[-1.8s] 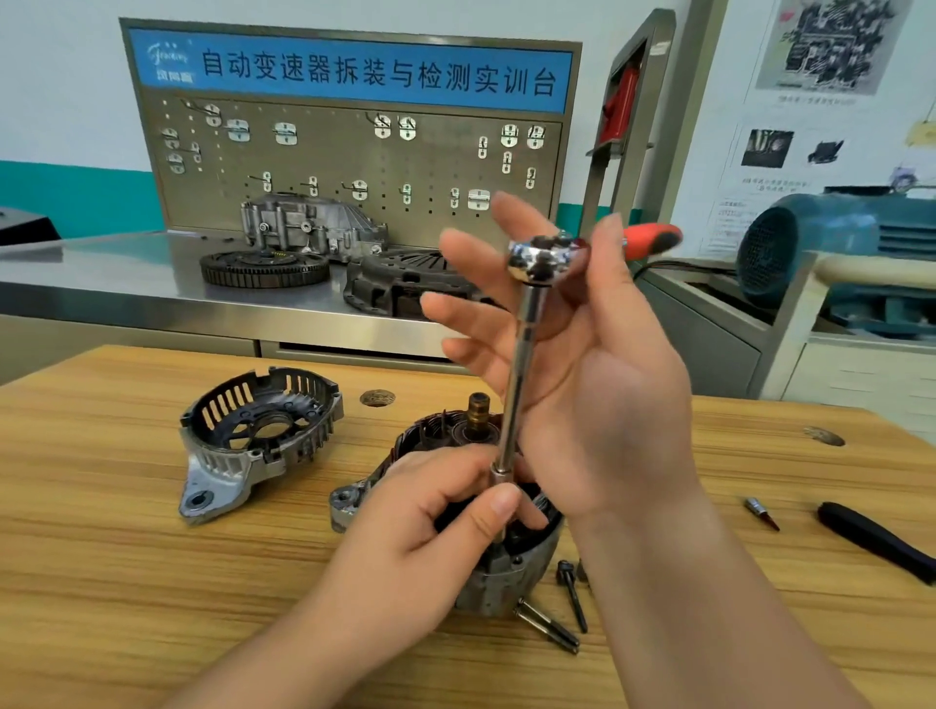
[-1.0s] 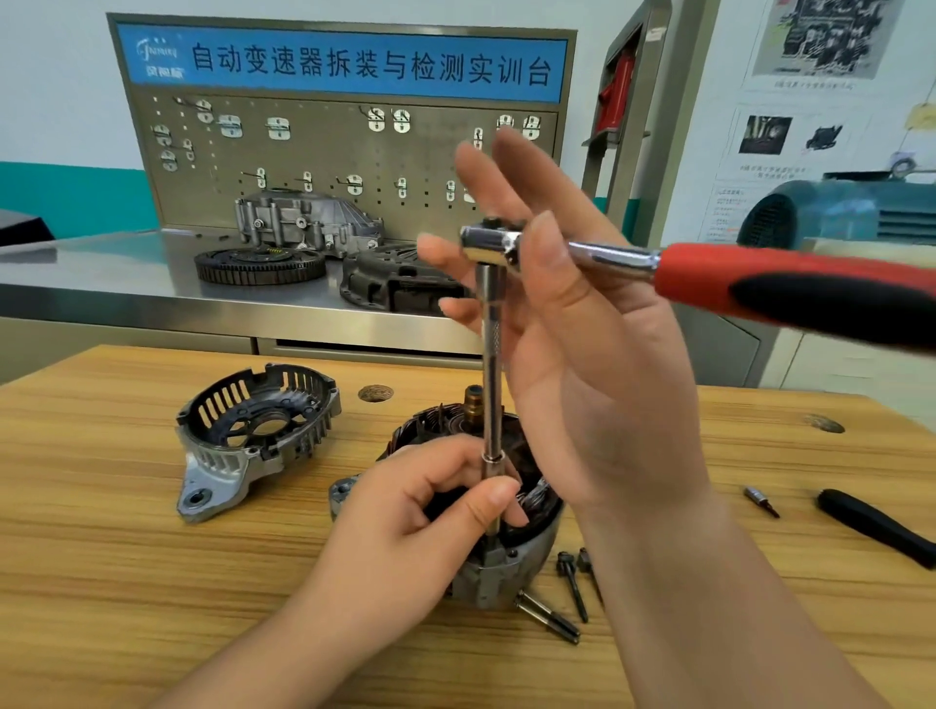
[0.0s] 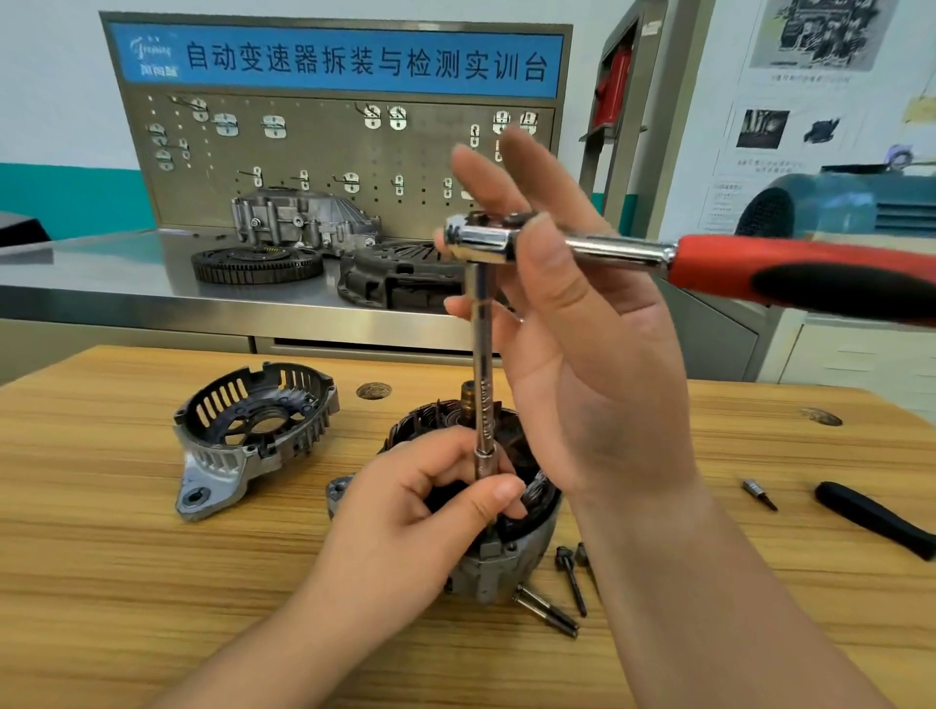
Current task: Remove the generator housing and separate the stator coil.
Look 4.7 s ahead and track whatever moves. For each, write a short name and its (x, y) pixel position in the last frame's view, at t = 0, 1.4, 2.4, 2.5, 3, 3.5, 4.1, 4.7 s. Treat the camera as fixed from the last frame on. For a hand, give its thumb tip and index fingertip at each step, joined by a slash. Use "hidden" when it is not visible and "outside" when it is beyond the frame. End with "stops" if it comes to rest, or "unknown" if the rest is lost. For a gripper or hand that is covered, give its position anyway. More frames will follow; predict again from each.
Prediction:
red-handled ratchet wrench with extension and socket: (483, 241) (482, 242) (475, 248) (468, 245) (496, 239) (484, 237) (501, 235) (505, 235)
right hand: (500, 222)/(487, 150) (525, 204)/(487, 146) (523, 201)/(461, 173) (501, 229)/(465, 152) (516, 214)/(500, 136) (507, 228)/(495, 164) (528, 220)/(497, 161) (557, 205)/(487, 172)

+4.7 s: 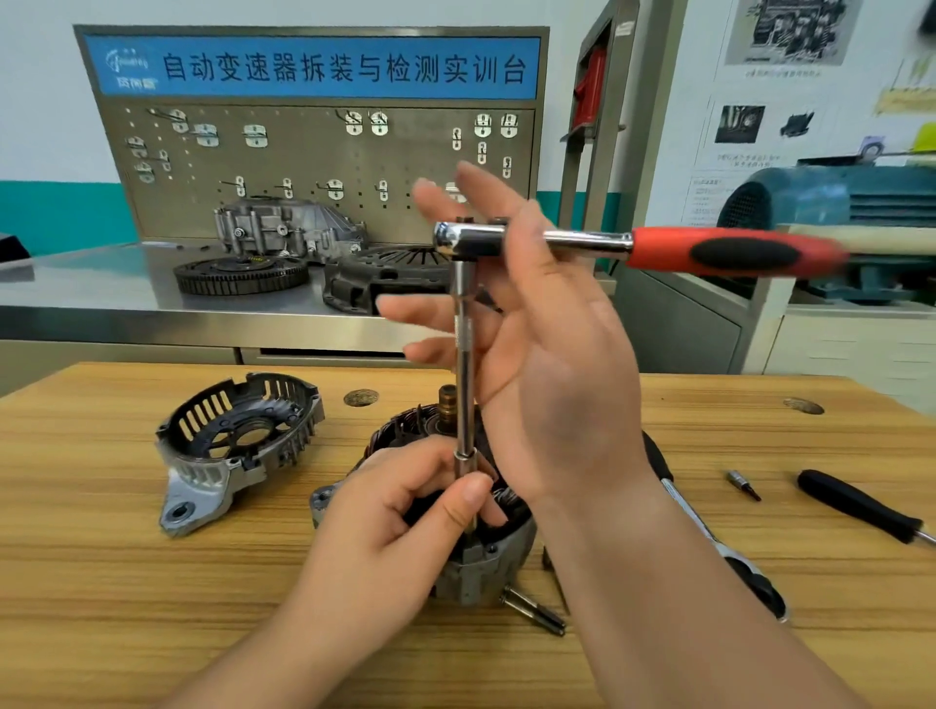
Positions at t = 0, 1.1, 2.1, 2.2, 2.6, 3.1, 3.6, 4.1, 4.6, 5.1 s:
red-handled ratchet wrench with extension and socket: (465, 241) (487, 242) (481, 244) (460, 242) (478, 243) (455, 245) (483, 243) (496, 240) (494, 241) (477, 245)
left hand: (487, 472)/(503, 488) (488, 469)/(512, 492) (489, 470)/(506, 486) (483, 470)/(503, 487) (481, 472)/(508, 454) (482, 463)/(499, 442) (485, 467)/(509, 495) (485, 470)/(507, 473) (486, 470)/(508, 484) (488, 471)/(506, 485)
right hand: (511, 211)/(442, 181) (524, 215)/(433, 202) (525, 219)/(431, 211) (507, 218)/(438, 189) (528, 223)/(436, 203) (510, 231)/(423, 200) (528, 210)/(440, 201) (538, 214)/(453, 196) (535, 218)/(451, 194) (521, 216)/(431, 197)

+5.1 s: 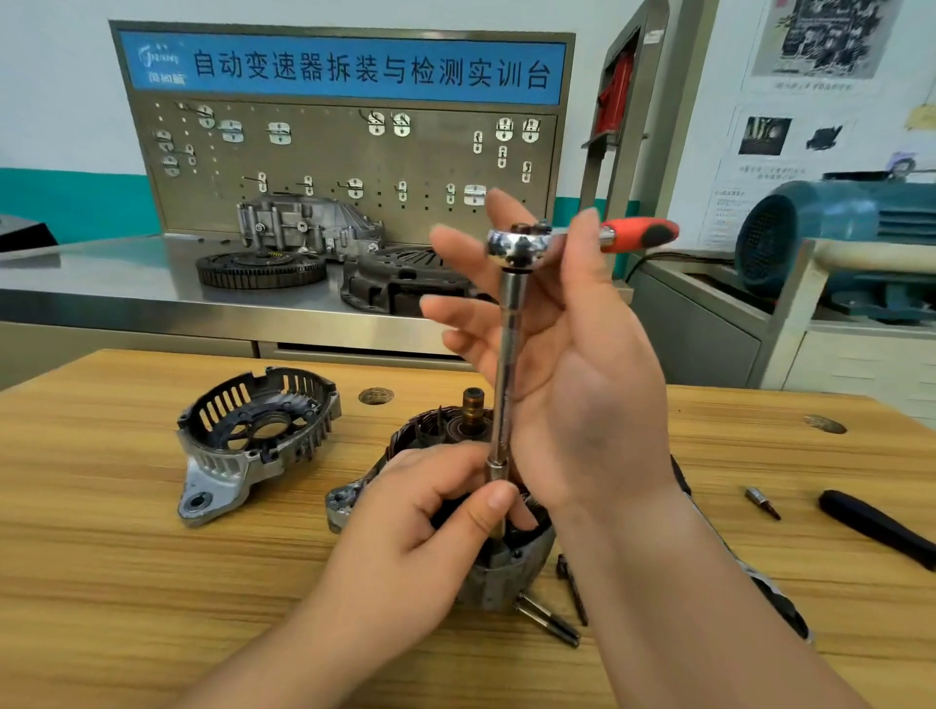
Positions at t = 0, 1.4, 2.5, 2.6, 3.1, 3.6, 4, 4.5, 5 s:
red-handled ratchet wrench with extension and socket: (518, 249) (538, 247) (533, 242) (498, 246) (495, 245) (496, 245) (529, 242) (539, 241) (528, 244)
left hand: (518, 476)/(533, 492) (528, 490)/(530, 512) (516, 475)/(533, 496) (512, 479)/(525, 493) (512, 484)/(525, 500) (515, 485)/(528, 505) (516, 479)/(530, 508) (518, 477)/(534, 503) (523, 480)/(542, 500)
right hand: (567, 221)/(474, 199) (593, 209)/(464, 200) (570, 223)/(467, 225) (544, 223)/(477, 197) (539, 217)/(462, 206) (543, 217)/(475, 186) (564, 212)/(462, 205) (579, 216)/(486, 211) (575, 212)/(468, 205)

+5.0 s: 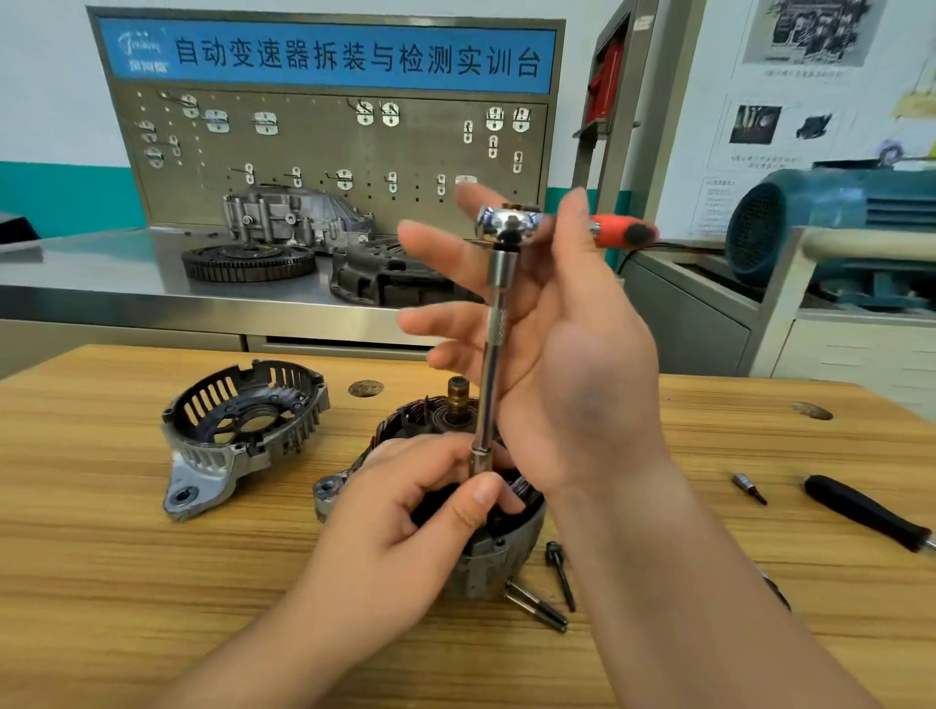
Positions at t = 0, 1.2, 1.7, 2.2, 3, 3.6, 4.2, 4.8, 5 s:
red-handled ratchet wrench with extension and socket: (506, 227) (463, 226) (464, 227) (430, 230) (494, 232) (513, 229) (458, 233) (453, 233) (483, 227)
left hand: (503, 468)/(524, 488) (494, 467)/(499, 485) (496, 472)/(506, 483) (493, 473)/(503, 496) (505, 476)/(534, 464) (504, 483)/(522, 487) (495, 483)/(514, 469) (494, 479)/(512, 441) (496, 468)/(512, 452)
right hand: (552, 193)/(445, 187) (487, 206)/(461, 137) (483, 217)/(469, 139) (459, 237)/(432, 176) (555, 188)/(483, 179) (566, 183)/(462, 168) (507, 202)/(468, 136) (476, 205)/(441, 118) (550, 197)/(437, 158)

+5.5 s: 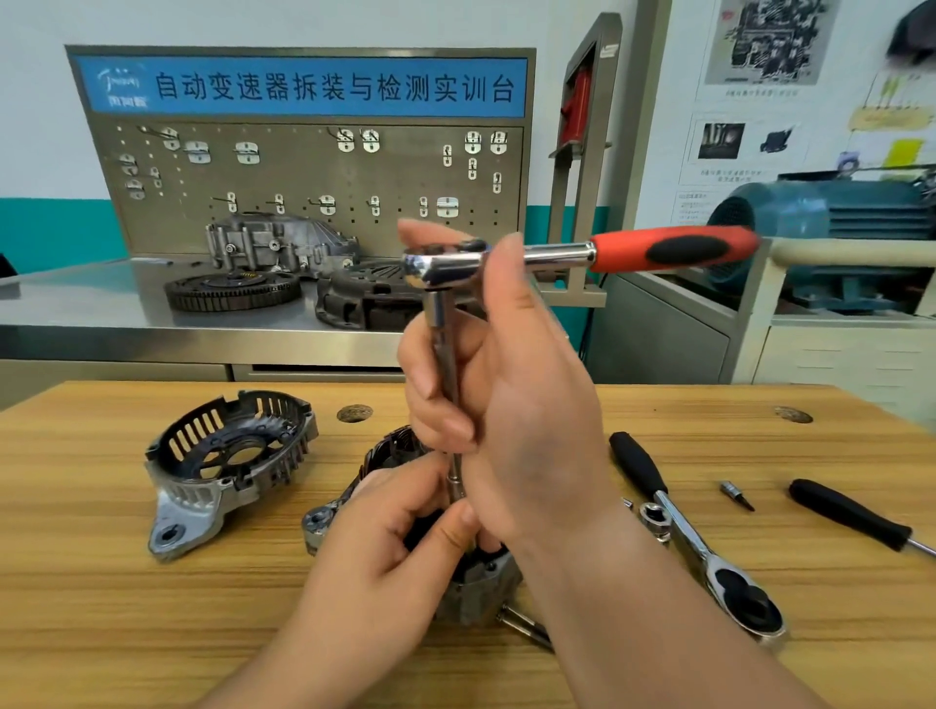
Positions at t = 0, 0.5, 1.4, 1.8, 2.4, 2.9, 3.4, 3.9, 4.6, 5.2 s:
red-handled ratchet wrench with extension and socket: (437, 270) (436, 269) (455, 262) (432, 268) (446, 263) (428, 267) (423, 270) (408, 276) (460, 261) (460, 265)
left hand: (489, 493)/(495, 487) (497, 501)/(497, 488) (484, 499)/(506, 455) (484, 501)/(501, 466) (483, 495)/(505, 466) (477, 494)/(503, 459) (487, 501)/(503, 462) (488, 503)/(504, 462) (488, 504)/(509, 495) (485, 496)/(514, 466)
right hand: (496, 253)/(373, 266) (505, 246)/(405, 205) (460, 252)/(432, 182) (460, 244)/(437, 168) (450, 246)/(437, 154) (447, 256)/(429, 179) (463, 252)/(424, 194) (457, 252)/(408, 199) (511, 233)/(459, 179) (526, 228)/(444, 205)

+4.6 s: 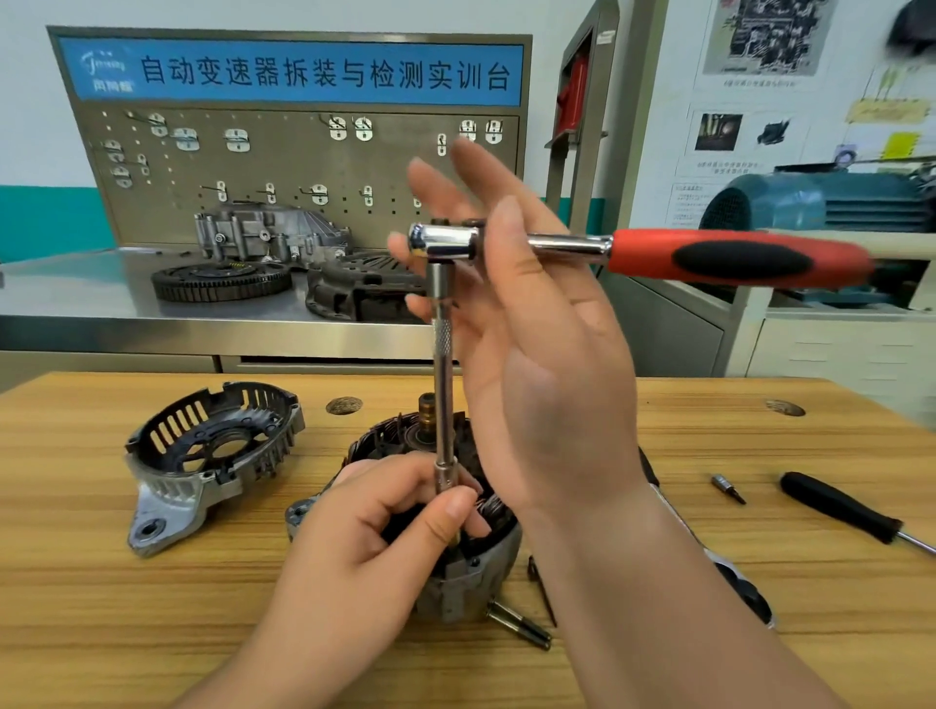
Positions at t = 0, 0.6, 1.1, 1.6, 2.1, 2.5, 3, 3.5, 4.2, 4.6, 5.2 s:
red-handled ratchet wrench with extension and socket: (440, 243) (440, 247) (432, 248) (405, 251) (410, 253) (435, 245) (361, 245) (142, 178) (236, 244) (264, 251) (288, 233)
dark hex-head bolt: hidden hidden hidden hidden hidden hidden hidden (427, 558) (586, 562) (575, 588) (565, 607)
left hand: (469, 498)/(493, 489) (466, 490)/(499, 459) (463, 488)/(496, 452) (463, 487)/(488, 479) (466, 488)/(490, 468) (458, 474)/(482, 466) (447, 471)/(468, 476) (375, 422)/(398, 419) (411, 452)/(435, 458) (431, 466)/(458, 474) (440, 460)/(467, 470)
right hand: (493, 213)/(438, 155) (509, 207)/(423, 183) (486, 216)/(410, 179) (459, 221)/(372, 196) (465, 216)/(375, 214) (463, 278)/(422, 315) (406, 576)/(464, 547) (417, 535)/(464, 553) (575, 506)/(591, 527) (552, 539)/(579, 541) (539, 431)/(543, 468)

